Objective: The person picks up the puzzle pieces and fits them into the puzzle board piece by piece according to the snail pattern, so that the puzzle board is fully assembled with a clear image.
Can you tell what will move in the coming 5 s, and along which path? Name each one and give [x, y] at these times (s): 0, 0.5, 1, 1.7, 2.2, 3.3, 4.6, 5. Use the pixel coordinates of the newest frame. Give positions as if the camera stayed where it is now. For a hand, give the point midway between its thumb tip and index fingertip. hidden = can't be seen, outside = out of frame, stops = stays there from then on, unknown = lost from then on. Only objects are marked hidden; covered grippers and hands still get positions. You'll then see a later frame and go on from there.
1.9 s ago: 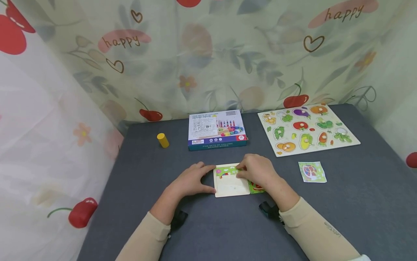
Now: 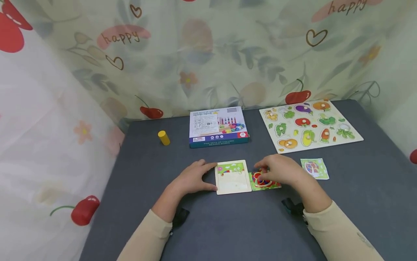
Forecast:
green and red puzzle piece with curved stripe: [255, 176] [254, 177] [254, 177] [259, 164] [262, 153] [248, 153] [224, 173] [224, 176]
right hand: [254, 172] [255, 176] [254, 174] [257, 160] [262, 152] [250, 152] [223, 170] [223, 172]

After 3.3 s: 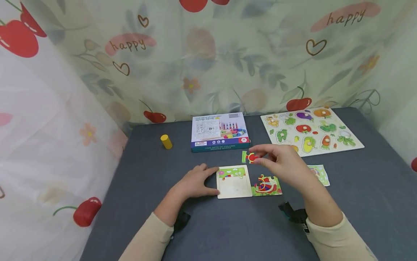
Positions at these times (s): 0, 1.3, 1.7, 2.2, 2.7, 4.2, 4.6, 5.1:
green and red puzzle piece with curved stripe: [249, 157] [225, 177] [225, 180] stops
right hand: [250, 156] [224, 174] [224, 176] [224, 178] stops

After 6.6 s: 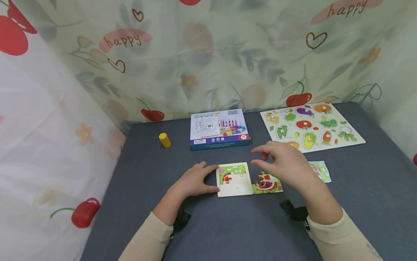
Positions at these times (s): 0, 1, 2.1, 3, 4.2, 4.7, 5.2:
red and purple puzzle piece with yellow stripes: [266, 178] [266, 178] [264, 178] [262, 177] [260, 166] [260, 169] [263, 165]
right hand: [250, 159] [263, 171] [262, 177] [259, 177] [260, 166] [261, 169] [264, 166]

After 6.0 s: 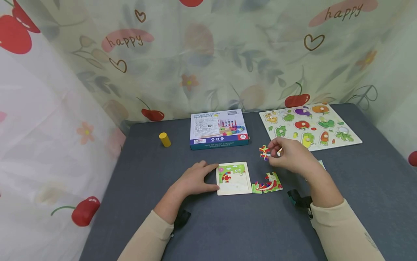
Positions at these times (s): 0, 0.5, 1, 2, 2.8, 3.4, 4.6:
red and purple puzzle piece with yellow stripes: [265, 153] [252, 157] [241, 164] [234, 178] stops
right hand: [268, 155] [256, 159] [243, 165] [235, 177] [231, 176] [230, 177] [235, 170]

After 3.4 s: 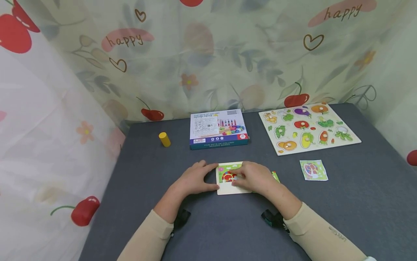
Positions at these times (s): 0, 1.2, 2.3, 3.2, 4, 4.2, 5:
right hand: [230, 177] [234, 169] [260, 163] [268, 175] [270, 176] stops

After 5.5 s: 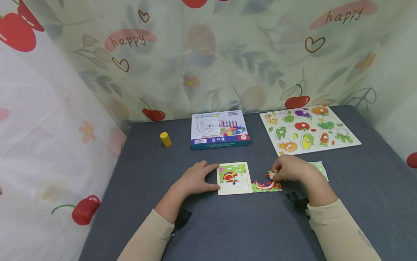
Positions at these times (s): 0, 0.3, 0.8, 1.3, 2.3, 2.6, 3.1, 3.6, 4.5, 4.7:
green and cream puzzle piece with red tab: [272, 175] [275, 167] [276, 153] [267, 147] [244, 165] [241, 171] [242, 175] stops
right hand: [271, 177] [271, 169] [273, 152] [267, 147] [244, 163] [241, 168] [241, 172] [241, 175] stops

